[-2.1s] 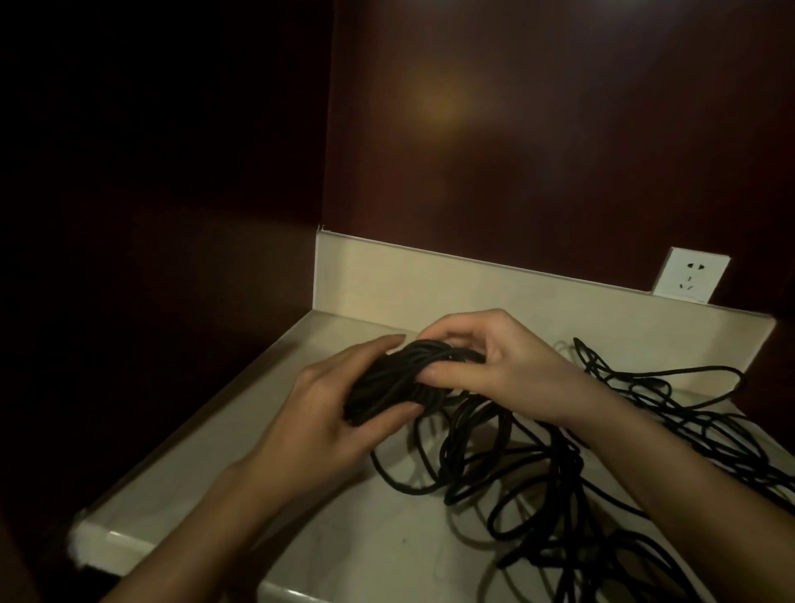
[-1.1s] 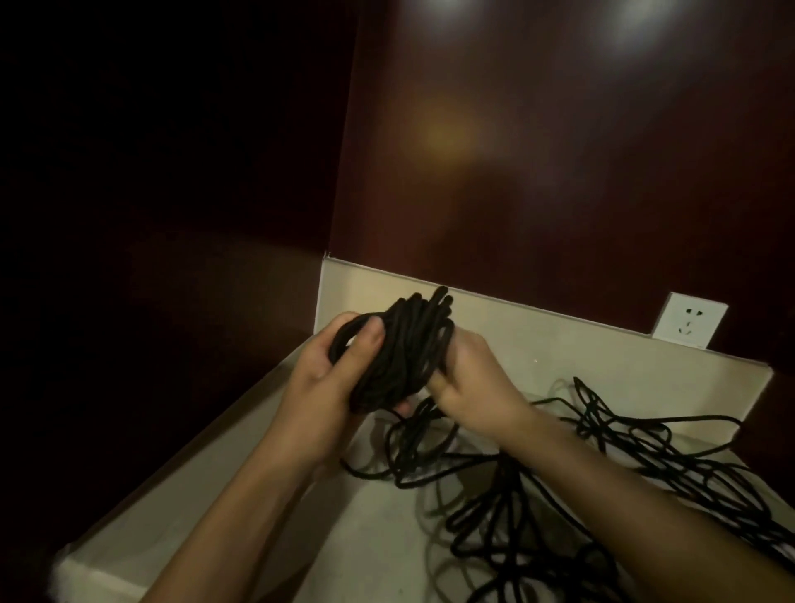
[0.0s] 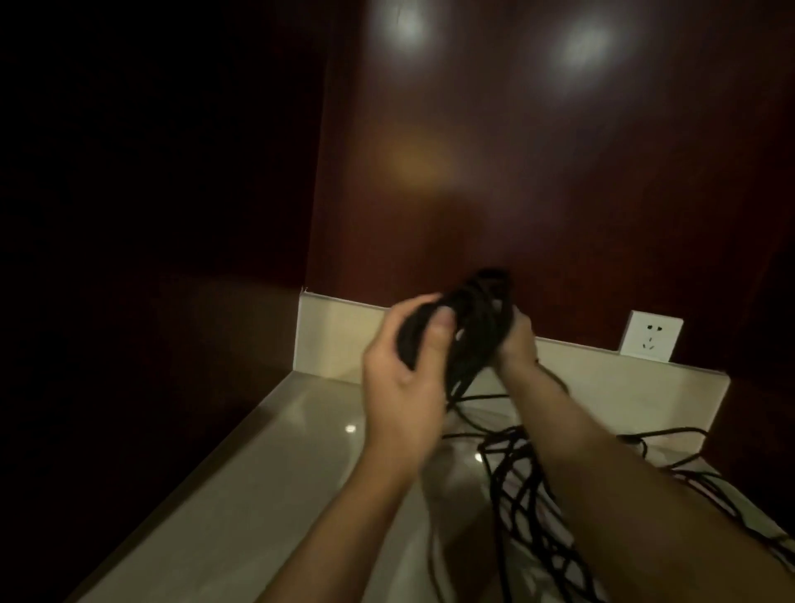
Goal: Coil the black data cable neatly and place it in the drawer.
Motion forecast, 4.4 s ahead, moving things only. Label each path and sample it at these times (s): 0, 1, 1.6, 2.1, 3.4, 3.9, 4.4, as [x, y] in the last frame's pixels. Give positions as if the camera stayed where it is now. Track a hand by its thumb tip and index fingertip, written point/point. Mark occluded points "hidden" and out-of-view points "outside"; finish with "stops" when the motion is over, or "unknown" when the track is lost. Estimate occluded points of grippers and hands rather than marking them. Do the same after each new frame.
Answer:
black data cable: [465, 332] [248, 329] [334, 350] [337, 332] [401, 376] [427, 413] [400, 586]
left hand: [440, 306]/[442, 301] [225, 311]/[252, 305] [318, 327]/[338, 332] [314, 313]/[342, 313] [385, 360]/[367, 358] [420, 394]/[400, 395] [410, 546]/[414, 556]
right hand: [481, 323]/[477, 317] [446, 414]/[452, 435] [399, 437]/[415, 382] [389, 390]/[392, 383] [415, 449]/[410, 487] [434, 496]/[460, 492] [422, 504]/[429, 488]

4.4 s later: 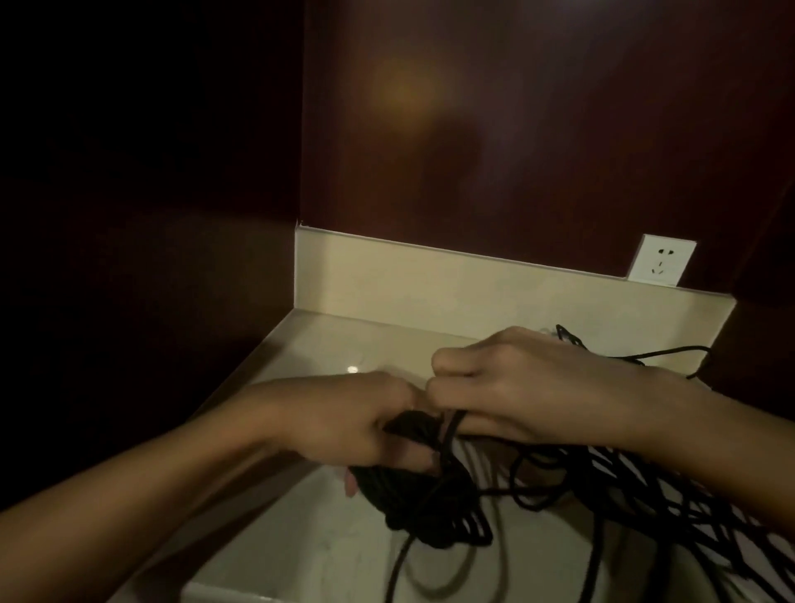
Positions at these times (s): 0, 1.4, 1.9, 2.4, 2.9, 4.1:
black data cable: [422, 491] [412, 356] [316, 240] [322, 247] [351, 236] [425, 277]
left hand: [429, 457]/[434, 464] [410, 340]/[423, 335] [326, 242]/[344, 244] [312, 235]/[333, 262] [344, 224]/[360, 238] [411, 352]/[421, 344]
right hand: [440, 417]/[448, 402] [454, 366]/[452, 328] [479, 271]/[476, 268] [446, 276]/[436, 265] [437, 281]/[437, 232] [439, 248]/[416, 260]

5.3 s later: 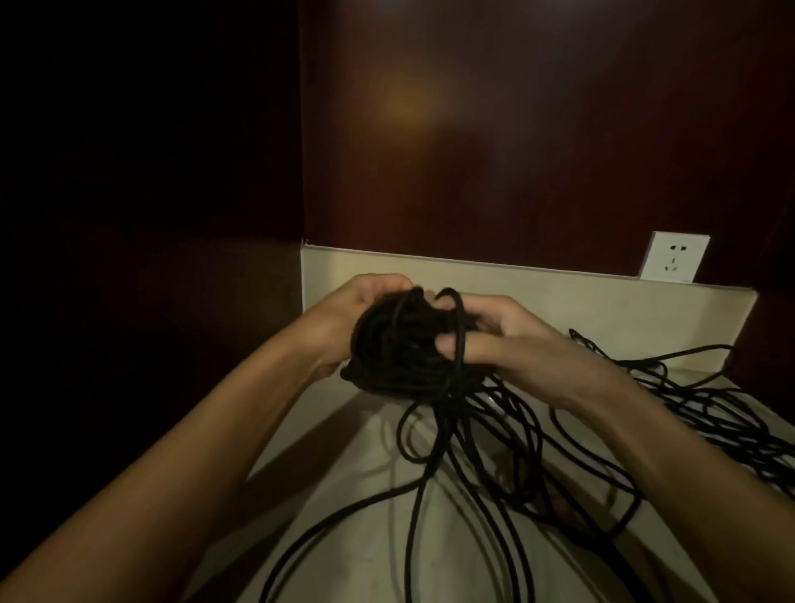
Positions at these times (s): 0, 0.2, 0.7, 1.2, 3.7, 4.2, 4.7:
black data cable: [407, 346] [414, 324] [406, 369] [396, 344] hidden [442, 287] [494, 263]
left hand: [425, 299]/[424, 313] [362, 219]/[387, 251] [440, 355]/[414, 372] [413, 326]/[404, 345] unknown
right hand: [437, 337]/[413, 320] [434, 326]/[417, 322] [412, 363]/[424, 334] [447, 343]/[431, 315] [420, 320]/[456, 224] [447, 290]/[452, 250] [492, 267]/[501, 228]

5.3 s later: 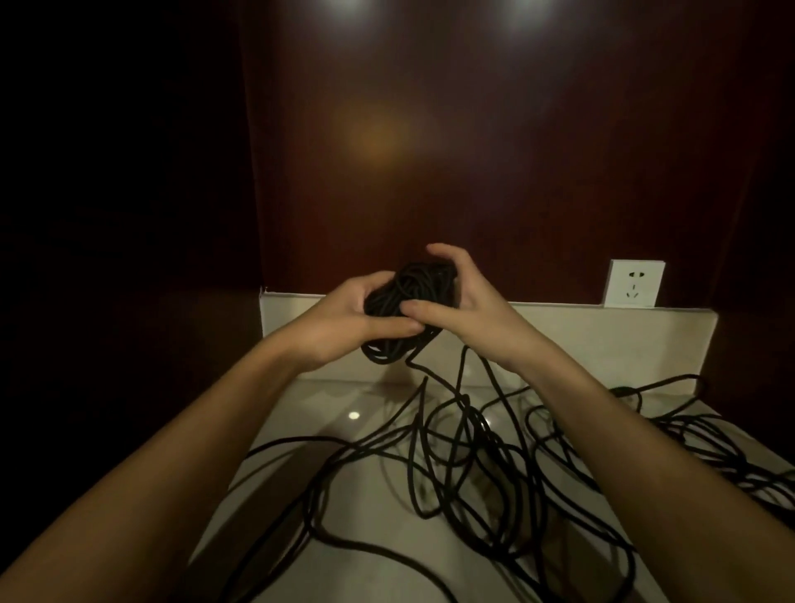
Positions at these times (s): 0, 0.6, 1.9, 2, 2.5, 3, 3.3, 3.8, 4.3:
black data cable: [407, 305] [326, 358] [341, 408] [351, 416] [303, 358] [386, 300] [345, 295] [422, 458] [379, 409]
left hand: [416, 327]/[423, 288] [322, 353]/[369, 344] [331, 397]/[338, 399] [337, 406]/[340, 410] [281, 362]/[263, 341] [375, 302]/[357, 289] [344, 289]/[327, 273] [432, 435]/[436, 387] [366, 381]/[384, 349]
right hand: [406, 307]/[425, 251] [404, 356]/[394, 373] [388, 419]/[379, 419] [392, 416]/[379, 456] [425, 476]/[441, 472] [477, 348]/[471, 342] [422, 389]/[422, 374] [451, 291]/[465, 297] [382, 442]/[372, 449]

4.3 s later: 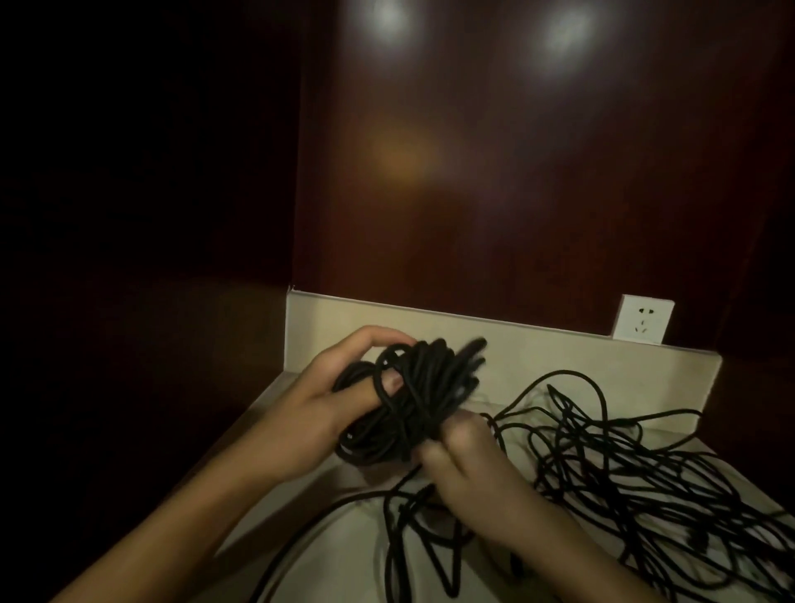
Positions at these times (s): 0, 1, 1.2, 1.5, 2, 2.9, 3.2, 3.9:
black data cable: [407, 398] [463, 275] [410, 261] [404, 276] [342, 254] [378, 254] [427, 335] [424, 404]
left hand: [403, 368]/[418, 345] [446, 271]/[440, 266] [390, 257]/[391, 264] [386, 271]/[389, 277] [327, 240]/[325, 243] [363, 255]/[353, 241] [417, 328]/[423, 305] [423, 390]/[433, 378]
right hand: [405, 429]/[394, 436] [484, 310]/[484, 297] [437, 396]/[430, 376] [401, 417]/[435, 397] [497, 389]/[475, 358] [416, 466]/[455, 472] [485, 476]/[444, 440] [503, 417]/[481, 402]

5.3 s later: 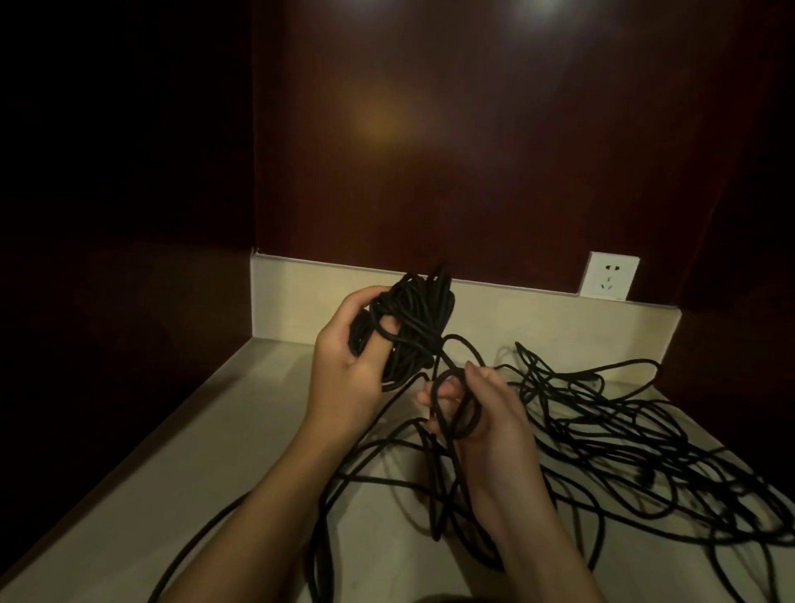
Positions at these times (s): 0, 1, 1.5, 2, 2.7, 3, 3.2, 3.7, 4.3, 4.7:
black data cable: [407, 326] [337, 303] [287, 281] [326, 270] [277, 276] [302, 294] [314, 302] [224, 270] [309, 349] [343, 406]
left hand: [394, 314]/[395, 291] [335, 311]/[343, 288] [290, 294]/[293, 265] [311, 271]/[322, 252] [267, 278]/[270, 260] [282, 293]/[276, 276] [280, 294]/[270, 277] [202, 271]/[188, 253] [304, 334]/[307, 306] [353, 379]/[350, 375]
right hand: [465, 366]/[449, 380] [395, 385]/[414, 366] [449, 363]/[430, 348] [441, 375]/[417, 342] [365, 360]/[381, 354] [384, 273]/[381, 303] [355, 269]/[355, 275] [263, 351]/[304, 340] [334, 374]/[324, 363] [329, 352]/[371, 380]

